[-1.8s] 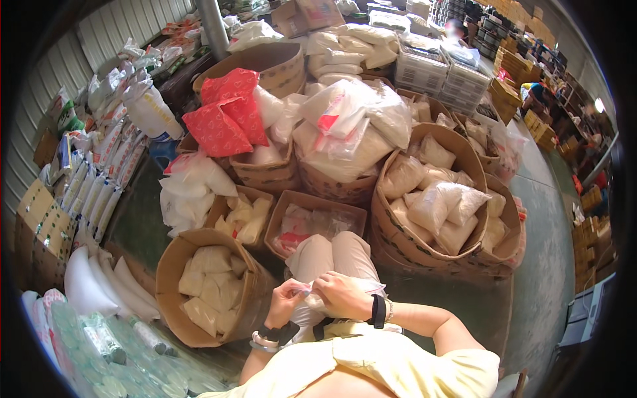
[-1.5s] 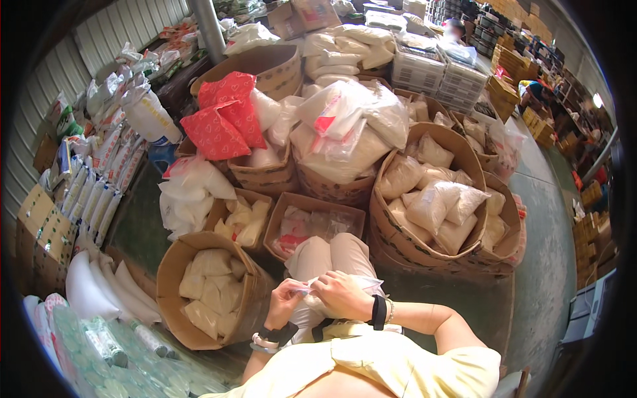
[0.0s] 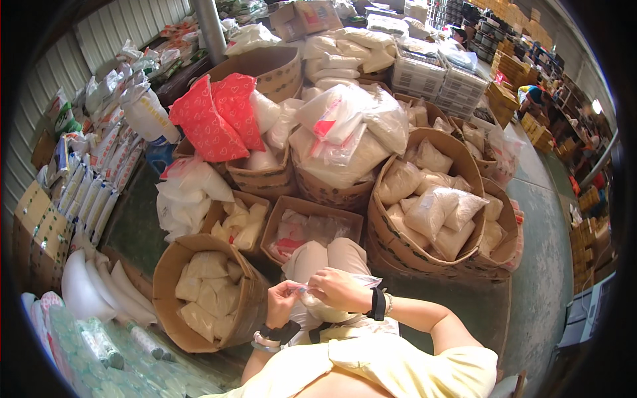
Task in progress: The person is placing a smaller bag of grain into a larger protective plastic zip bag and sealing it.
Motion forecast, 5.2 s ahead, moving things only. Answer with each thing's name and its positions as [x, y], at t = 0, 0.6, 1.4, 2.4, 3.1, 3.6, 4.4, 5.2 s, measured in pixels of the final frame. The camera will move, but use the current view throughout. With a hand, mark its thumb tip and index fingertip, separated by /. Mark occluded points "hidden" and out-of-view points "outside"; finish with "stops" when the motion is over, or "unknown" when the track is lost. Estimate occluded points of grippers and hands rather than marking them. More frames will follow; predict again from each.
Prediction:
left hand: [303, 289]/[304, 287] [303, 290]/[306, 288] [311, 294]/[312, 288] [324, 289]/[327, 285] [316, 289]/[319, 285] [326, 292]/[326, 281] [317, 290]/[320, 285] [316, 289]/[317, 288]
right hand: [313, 291]/[315, 288] [314, 294]/[317, 289] [324, 294]/[323, 289] [336, 288]/[334, 286] [332, 288]/[329, 286] [332, 286]/[330, 283] [327, 289]/[325, 286] [350, 286]/[346, 284]

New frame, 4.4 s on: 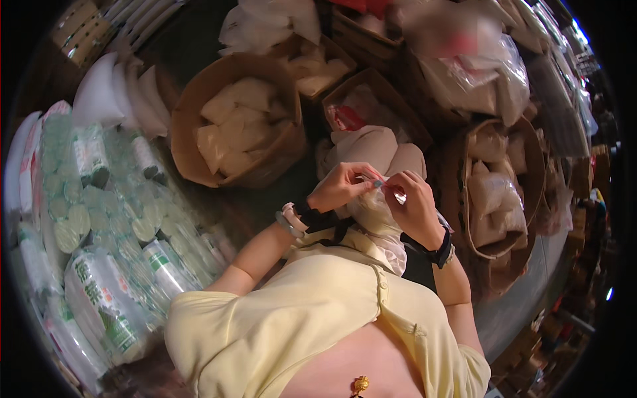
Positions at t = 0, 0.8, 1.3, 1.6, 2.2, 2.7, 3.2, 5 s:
grain bag in clear red-striped zip bag: [375, 207] [385, 207] [385, 209] [388, 212] [396, 219] [397, 219] [394, 219] [399, 221]
left hand: [376, 185]/[381, 182] [377, 184]/[378, 183] [379, 191]/[385, 186] [376, 191]/[381, 189] [384, 212]/[386, 208] [384, 206]/[387, 205] [385, 209]/[389, 208] [390, 212]/[391, 209]
right hand: [389, 192]/[390, 188] [412, 206]/[411, 200] [406, 207]/[409, 202] [409, 214]/[411, 213] [409, 239]/[419, 230] [416, 241]/[427, 236] [403, 240]/[403, 226] [429, 240]/[434, 237]

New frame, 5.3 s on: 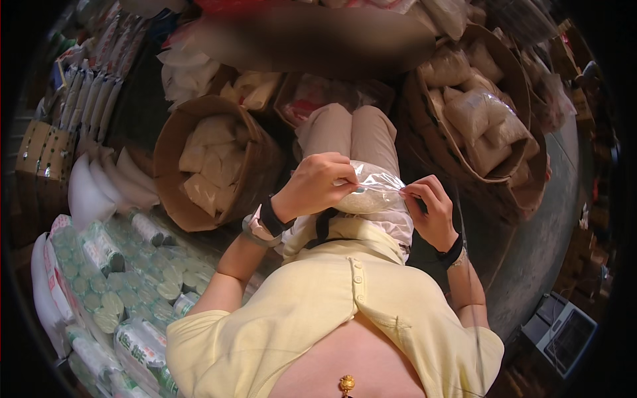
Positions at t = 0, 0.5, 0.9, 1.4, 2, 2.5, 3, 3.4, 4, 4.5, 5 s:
grain bag in clear red-striped zip bag: [369, 190] [369, 191] [368, 192] [367, 195] [363, 196] [349, 188] [353, 179] [356, 160] [354, 172] stops
left hand: [355, 186]/[354, 182] [357, 185]/[356, 184] [359, 184]/[356, 182] [360, 184]/[358, 183] [361, 184]/[360, 179] [317, 178]/[318, 176] [307, 171]/[305, 143] [347, 160]/[347, 152] [301, 112]/[300, 113] [351, 25]/[343, 22] [355, 13]/[354, 16]
right hand: [406, 195]/[408, 191] [400, 194]/[401, 188] [393, 190]/[394, 185] [382, 189]/[383, 183] [378, 188]/[375, 180] [385, 189]/[382, 179] [420, 182]/[410, 170] [385, 138]/[385, 132] [402, 102]/[409, 93] [371, 39]/[369, 18] [377, 22]/[370, 11]

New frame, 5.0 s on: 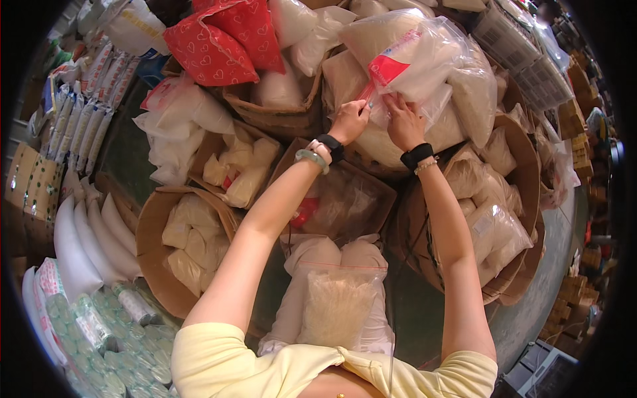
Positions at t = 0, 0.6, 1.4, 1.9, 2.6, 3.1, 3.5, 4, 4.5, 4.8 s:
empty clear zip bag: [400, 111] [375, 116] [384, 99] [411, 291] [360, 324] [341, 319] [339, 311] [344, 310] stops
left hand: [368, 106]/[365, 108] [342, 121]/[345, 115] [367, 126]/[374, 113] [279, 188]/[312, 161] [327, 345]/[331, 343] [306, 353]/[307, 352] [306, 351]/[307, 349] [305, 352]/[306, 349] [301, 346]/[303, 346] [300, 346]/[302, 348]
right hand: [392, 117]/[386, 99] [388, 116]/[387, 92] [420, 68]/[415, 57] [459, 263]/[445, 259] [408, 270]/[405, 268] [379, 261]/[379, 258] [377, 255]/[377, 253] stops

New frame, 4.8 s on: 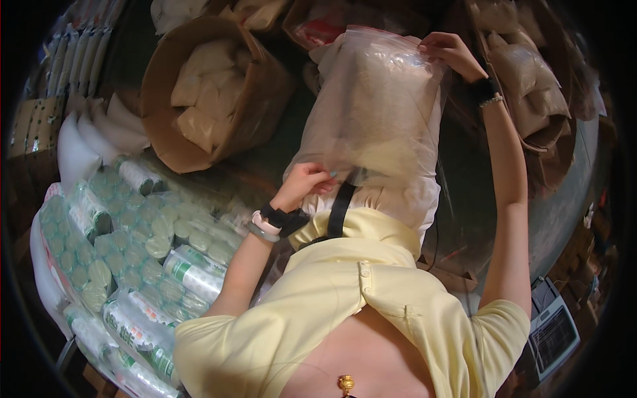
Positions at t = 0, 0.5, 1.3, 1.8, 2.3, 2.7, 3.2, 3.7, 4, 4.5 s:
grain bag in clear red-striped zip bag: [392, 111] [392, 111] [472, 92] [520, 32] stops
empty clear zip bag: [386, 107] [382, 111] [484, 60] [476, 70] [459, 95] [513, 132] [500, 120] [487, 112] [482, 112] [502, 127]
small clear bag of grain: [219, 96] [219, 96] [219, 96] [219, 96] [219, 96] [253, 98] [250, 96] [260, 88] stops
left hand: [330, 174]/[332, 179] [336, 97]/[343, 85] [468, 52]/[475, 60] [452, 55]/[457, 59] [221, 101]/[220, 103] [242, 106]/[238, 106] [237, 104]/[237, 100] [281, 100]/[279, 97] [276, 93]/[255, 86] [257, 92]/[255, 92]
right hand: [422, 49]/[420, 50] [439, 52]/[429, 53] [489, 119]/[484, 97] [520, 82]/[485, 59] [492, 76]/[484, 74] [541, 109]/[531, 104] [533, 89]/[521, 86] [518, 76]/[507, 76] [517, 86]/[507, 85] [529, 113]/[521, 109]

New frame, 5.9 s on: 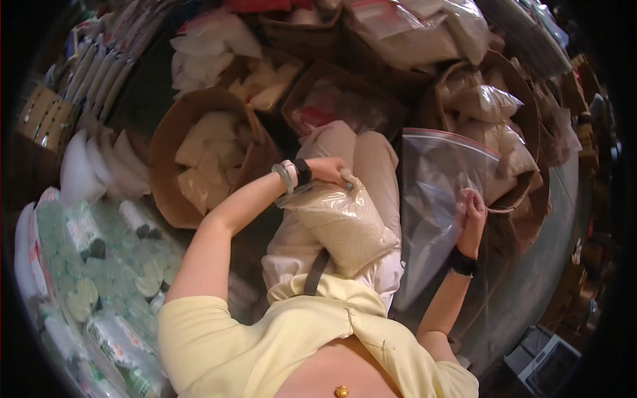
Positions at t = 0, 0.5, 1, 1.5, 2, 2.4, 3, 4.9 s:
empty clear zip bag: [441, 199] [406, 144] [362, 91] [345, 124] [346, 123] [348, 124] [344, 124] [338, 132]
small clear bag of grain: [343, 224] [353, 213] stops
left hand: [343, 188]/[344, 183] [356, 154]/[360, 144] [300, 121]/[309, 116] [309, 141]/[317, 144] [322, 150]/[321, 146] [344, 170]/[342, 166] [349, 173]/[351, 168] [359, 174]/[364, 172]
right hand: [472, 191]/[464, 191] [433, 164]/[422, 163] [410, 130]/[397, 125] [394, 157]/[380, 152] [401, 142]/[399, 137] [351, 157]/[352, 164] [351, 162]/[352, 169] [361, 162]/[359, 173]

